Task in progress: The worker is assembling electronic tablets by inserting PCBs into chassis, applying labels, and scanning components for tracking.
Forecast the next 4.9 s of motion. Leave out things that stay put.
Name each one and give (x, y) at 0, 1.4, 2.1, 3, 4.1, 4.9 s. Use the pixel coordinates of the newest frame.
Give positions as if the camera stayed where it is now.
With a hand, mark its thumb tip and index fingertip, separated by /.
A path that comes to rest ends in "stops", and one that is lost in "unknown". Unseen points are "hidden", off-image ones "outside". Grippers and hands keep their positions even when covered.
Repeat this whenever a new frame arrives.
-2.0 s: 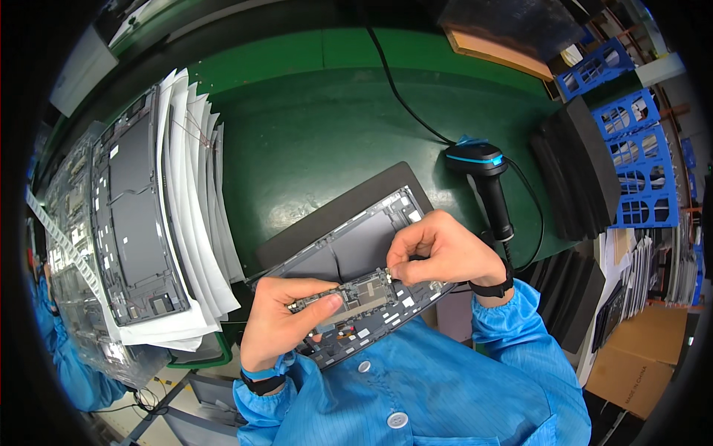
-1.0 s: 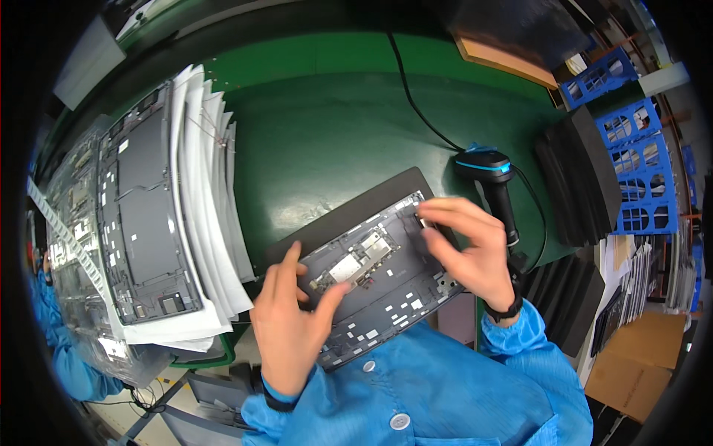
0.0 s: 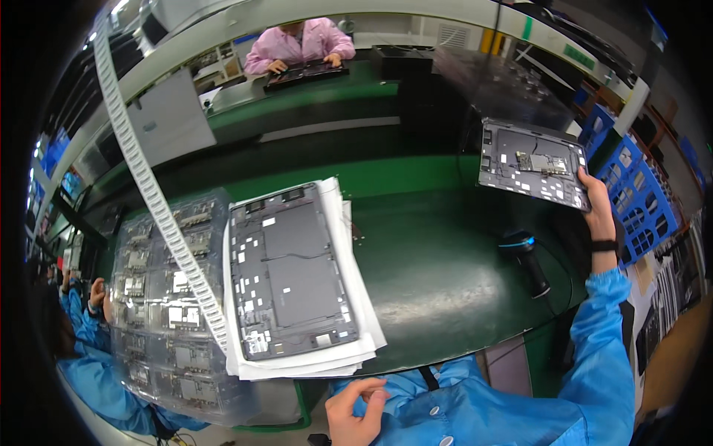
circuit board with silver shields: (541, 165) (300, 188) stops
gray tablet chassis: (533, 164) (345, 173) stops
gray tablet chassis: (290, 273) (290, 273) (290, 273) (290, 273) (344, 297) (374, 291)
stack of chassis in white sleeves: (306, 284) (306, 284) (306, 284) (306, 284) (345, 311) (364, 305)
long white barcode label strip: (154, 201) (182, 286) (183, 308) (161, 261) stops
small barcode label: hidden hidden (261, 419) (609, 200) hidden hidden
left hand: (378, 391)/(378, 379) (273, 388)/(272, 382) (259, 423)/(253, 419) (296, 369)/(293, 359) (273, 353)/(283, 332) (353, 339)/(340, 317)
right hand: (574, 167)/(565, 171) (294, 400)/(294, 388) (275, 426)/(261, 412) (596, 233)/(605, 211) (461, 271)/(440, 255) (466, 236)/(439, 240)

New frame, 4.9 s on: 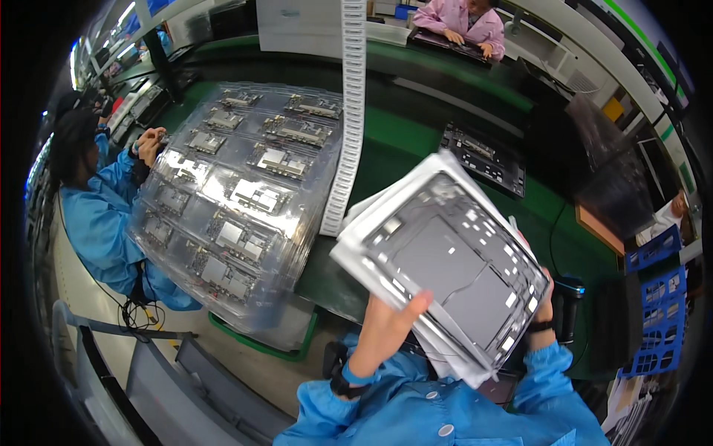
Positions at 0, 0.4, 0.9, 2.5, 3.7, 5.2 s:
gray tablet chassis: (457, 265) (471, 253) (446, 241) (369, 168) (492, 315) (495, 312)
stack of chassis in white sleeves: (440, 273) (454, 256) (438, 243) (389, 214) stops
long white barcode label strip: (353, 117) (353, 117) (368, 122) (312, 170) stops
small barcode label: hidden (536, 274) (523, 257) hidden (502, 335) hidden
black foam pad: hidden hidden hidden (623, 317) (473, 290) (473, 290)
white protective sleeve: hidden hidden hidden (388, 187) (444, 241) hidden
black and blue barcode scanner: (569, 299) (569, 299) (569, 299) (569, 299) (569, 299) (544, 341)
left hand: (427, 298)/(415, 272) (400, 193)/(395, 199) (334, 244)/(335, 220) (288, 261)/(287, 229) (454, 321)/(465, 298) (169, 284)/(181, 297)
right hand: (539, 263)/(517, 254) (520, 314)/(530, 281) (493, 298)/(519, 260) (613, 319)/(635, 287) (508, 332)/(502, 339) (532, 364)/(543, 339)

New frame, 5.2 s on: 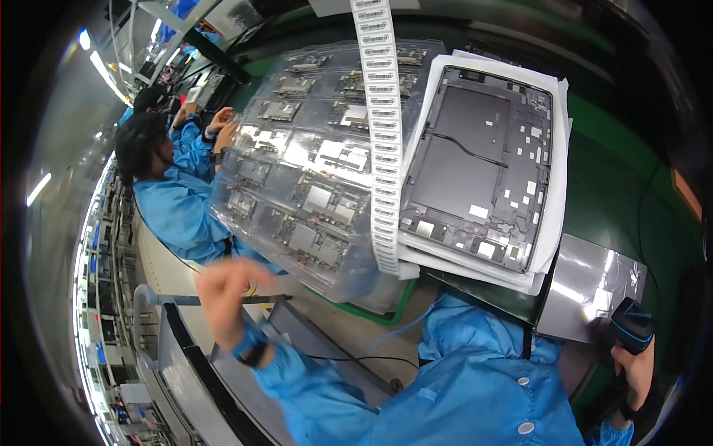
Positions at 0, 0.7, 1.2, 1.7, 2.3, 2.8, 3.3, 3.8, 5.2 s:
gray tablet chassis: (590, 290) (590, 290) (590, 290) (590, 290) (590, 290) (665, 326) (597, 307) (610, 298) (610, 298)
black and blue barcode scanner: (631, 328) (621, 337) (630, 347) (612, 350) (665, 304) stops
dark circuit board: hidden hidden (571, 313) (587, 308) (539, 334) (544, 366) (481, 341) (507, 362) (528, 338)
right hand: (615, 353)/(630, 324) (603, 363)/(609, 344) (606, 372)/(613, 353) (586, 378)/(597, 354) (651, 317)/(674, 314) (641, 363)/(657, 347) (573, 358)/(575, 370) (557, 290)/(566, 291) (567, 335)/(572, 333)

